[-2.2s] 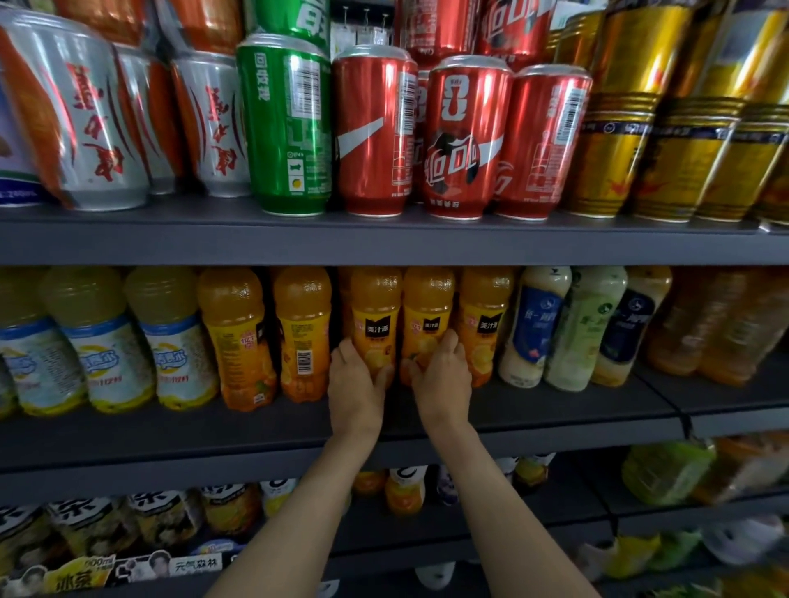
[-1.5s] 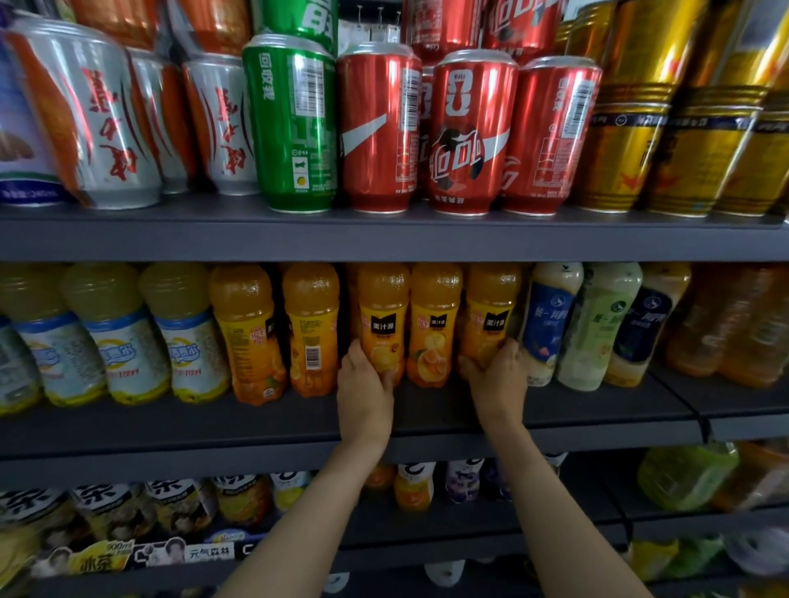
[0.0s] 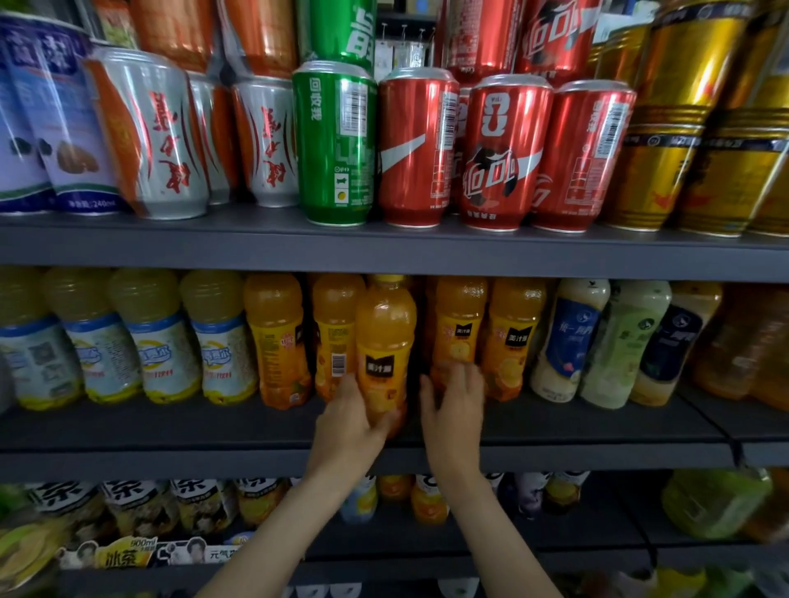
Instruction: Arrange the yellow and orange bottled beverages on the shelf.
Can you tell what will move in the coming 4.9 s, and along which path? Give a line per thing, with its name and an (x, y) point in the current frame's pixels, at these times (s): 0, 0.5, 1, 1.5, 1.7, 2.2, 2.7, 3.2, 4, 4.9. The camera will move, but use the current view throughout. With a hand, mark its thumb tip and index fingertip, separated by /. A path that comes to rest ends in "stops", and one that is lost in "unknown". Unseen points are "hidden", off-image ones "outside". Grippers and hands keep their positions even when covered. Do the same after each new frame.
orange juice bottle with yellow cap: (385, 353) (319, 355) (327, 353) (326, 353) (333, 352) (404, 335) stops
left hand: (398, 404)/(370, 363) (334, 409)/(308, 361) (336, 407)/(312, 362) (336, 410)/(312, 363) (344, 411)/(323, 363) (414, 384)/(393, 348) (414, 371)/(383, 342) (419, 368)/(379, 337) (284, 376)/(260, 353) (285, 366)/(258, 342)
right hand: (425, 377)/(438, 362) (376, 341)/(401, 318) (390, 344)/(417, 322) (393, 349)/(417, 323) (396, 361)/(416, 319) (444, 371)/(474, 348) (447, 367)/(478, 359) (488, 373)/(535, 343) (319, 362)/(356, 334) (329, 361)/(365, 334)

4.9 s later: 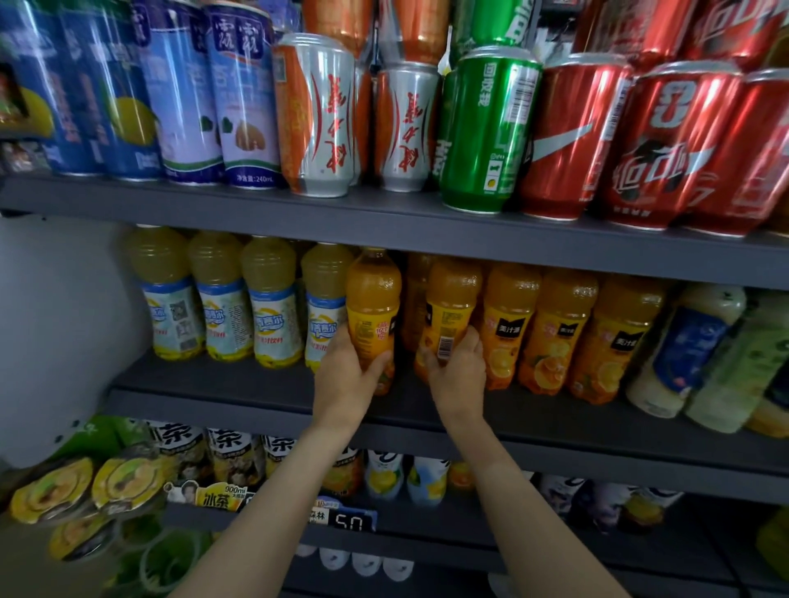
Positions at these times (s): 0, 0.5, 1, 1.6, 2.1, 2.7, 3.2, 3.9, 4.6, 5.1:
orange juice bottle with yellow cap: (449, 318) (422, 322) (428, 343) (312, 339) (317, 331) (315, 329) (317, 328) (419, 342) (437, 310) (443, 303)
orange juice bottle with yellow cap: (417, 300) hidden hidden (424, 300) (436, 302) (437, 298) (426, 290) hidden hidden hidden
left hand: (388, 346)/(362, 320) (384, 346)/(355, 317) (392, 342)/(335, 304) (353, 340)/(301, 308) (357, 335)/(309, 297) (358, 334)/(309, 298) (358, 335)/(308, 300) (453, 351)/(399, 310) (385, 360)/(374, 332) (386, 358)/(378, 330)
right hand: (425, 346)/(461, 323) (407, 356)/(427, 324) (410, 390)/(422, 349) (410, 324)/(434, 306) (410, 337)/(448, 319) (417, 336)/(450, 321) (415, 329)/(444, 306) (443, 366)/(438, 335) (412, 350)/(440, 323) (419, 338)/(451, 319)

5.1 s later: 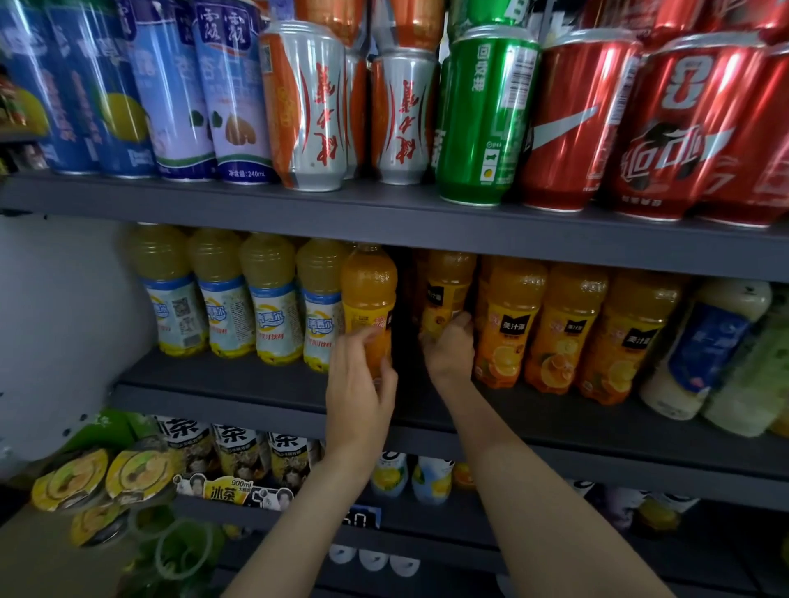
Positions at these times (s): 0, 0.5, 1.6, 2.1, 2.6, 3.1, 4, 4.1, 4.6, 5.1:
orange juice bottle with yellow cap: (444, 300) (444, 302) (426, 340) (298, 329) (309, 322) (309, 323) (306, 324) (307, 328) (446, 326) (430, 299)
orange juice bottle with yellow cap: hidden hidden hidden (434, 282) (440, 282) (440, 281) (462, 286) stops
left hand: (384, 356)/(376, 328) (424, 350)/(416, 317) (453, 367)/(413, 336) (330, 352)/(291, 324) (332, 347)/(304, 318) (334, 346)/(305, 320) (332, 346)/(304, 320) (337, 354)/(306, 321) (467, 352)/(439, 322) (428, 336)/(409, 307)
right hand: (423, 335)/(455, 315) (426, 339)/(451, 323) (418, 416)/(415, 365) (417, 314)/(438, 306) (428, 322)/(454, 308) (422, 331)/(412, 302) (416, 322)/(419, 286) (413, 336)/(424, 303) (426, 399)/(438, 352) (432, 320)/(422, 328)

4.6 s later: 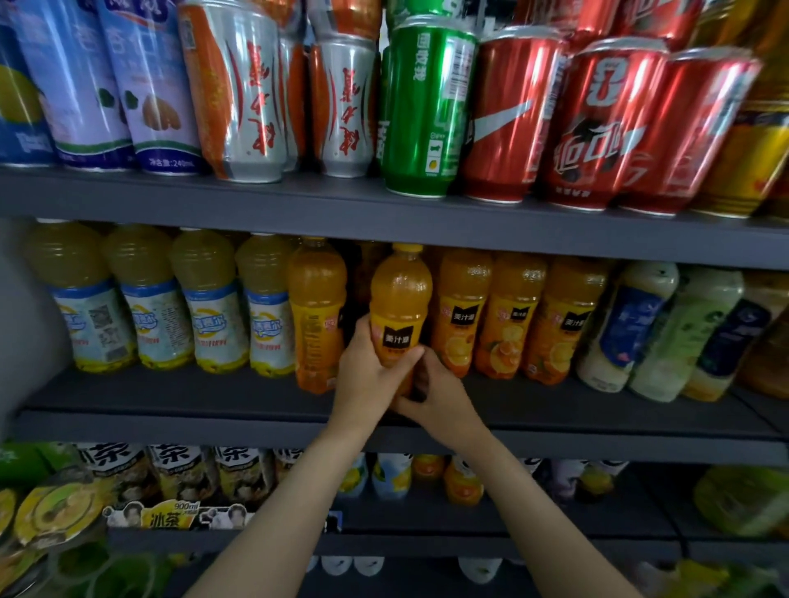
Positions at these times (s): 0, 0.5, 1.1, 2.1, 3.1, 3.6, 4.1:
orange juice bottle with yellow cap: (399, 321) (383, 294) (402, 318) (236, 325) stops
orange juice bottle with yellow cap: hidden hidden hidden (361, 260) (384, 304) (404, 316) (466, 334)
left hand: (421, 344)/(392, 317) (382, 331)/(361, 304) (420, 347)/(384, 316) (262, 360)/(236, 332) (276, 357)/(246, 325) (278, 365)/(217, 336) (396, 322)/(385, 300)
right hand: (383, 395)/(393, 347) (385, 315)/(376, 324) (387, 383)/(397, 346) (363, 288)/(353, 287) (353, 351)/(395, 312) (376, 365)/(412, 329) (441, 393)/(464, 335)

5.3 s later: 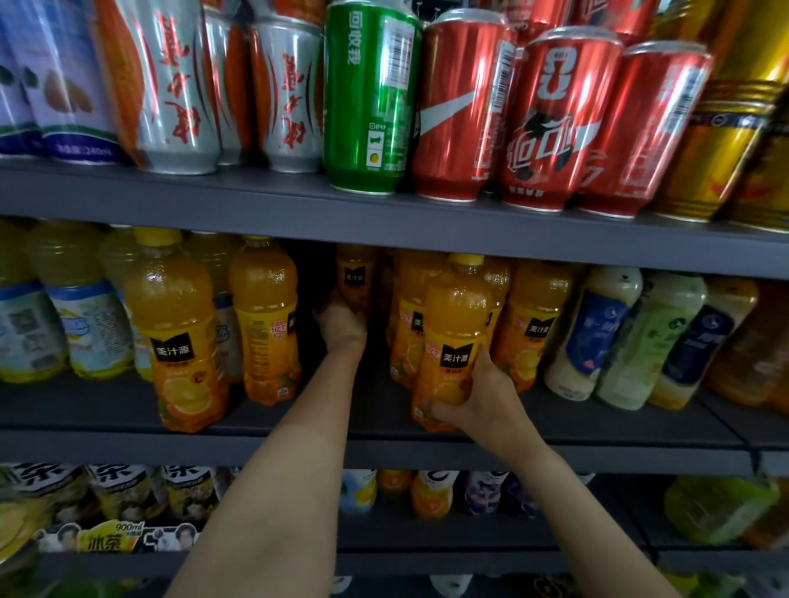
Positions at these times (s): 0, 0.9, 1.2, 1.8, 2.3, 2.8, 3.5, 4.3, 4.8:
orange juice bottle with yellow cap: (266, 323) (266, 317) (267, 317) (264, 317) (260, 316) (267, 320) (357, 303) (352, 307) (336, 296)
orange juice bottle with yellow cap: (451, 345) (353, 300) (358, 291) (360, 284) (356, 284) (350, 284) hidden hidden hidden
left hand: (354, 307)/(342, 296) (291, 358)/(234, 312) (288, 362)/(237, 317) (291, 360)/(238, 325) (288, 355)/(237, 322) (295, 362)/(245, 317) (367, 334)/(336, 297) (294, 360)/(282, 321) (220, 371)/(169, 339)
right hand: (418, 401)/(451, 333) (331, 338)/(366, 309) (342, 327)/(371, 302) (336, 340)/(342, 305) (338, 343)/(337, 307) (351, 356)/(339, 308) (403, 349)/(440, 321) (355, 348)/(369, 321) (329, 333)/(369, 313)

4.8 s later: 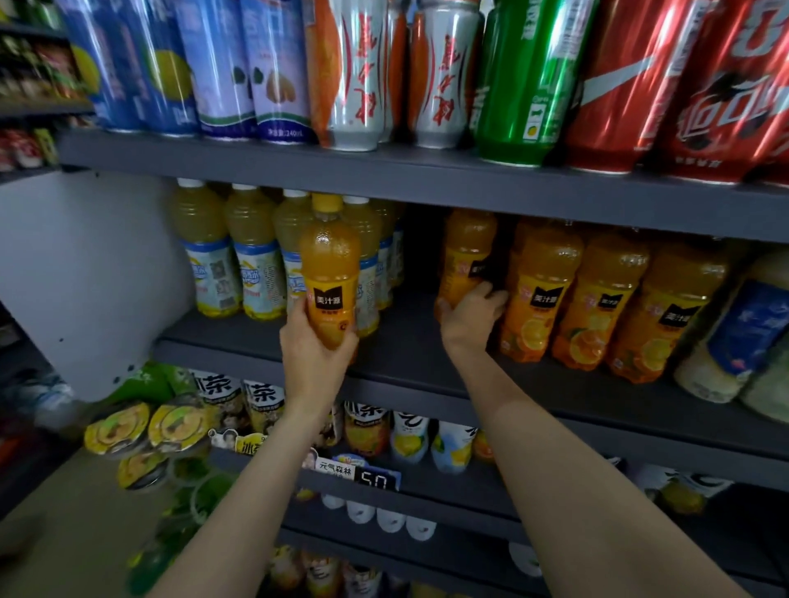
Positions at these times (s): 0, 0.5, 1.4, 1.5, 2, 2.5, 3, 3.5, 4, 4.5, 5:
orange juice bottle with yellow cap: (465, 265) (471, 265) (470, 267) (470, 266) (477, 255) (477, 255) hidden hidden hidden hidden hidden
orange juice bottle with yellow cap: (330, 281) (388, 288) (407, 285) (408, 284) (449, 288) (476, 284) stops
left hand: (357, 323)/(319, 292) (401, 326)/(373, 284) (419, 322)/(391, 283) (420, 319)/(392, 281) (459, 324)/(429, 283) (487, 331)/(455, 283) (482, 332)/(448, 282) (482, 334)/(449, 283) (482, 340)/(449, 283) (541, 344)/(513, 307) (530, 338)/(500, 301)
right hand: (442, 302)/(482, 287) (438, 300)/(492, 285) (461, 309)/(484, 289) (460, 308)/(482, 291) (509, 318)/(507, 286) (510, 336)/(557, 313) (502, 339)/(547, 316) (502, 339)/(540, 320) (501, 340)/(537, 324) (573, 337)/(618, 319) (570, 332)/(609, 318)

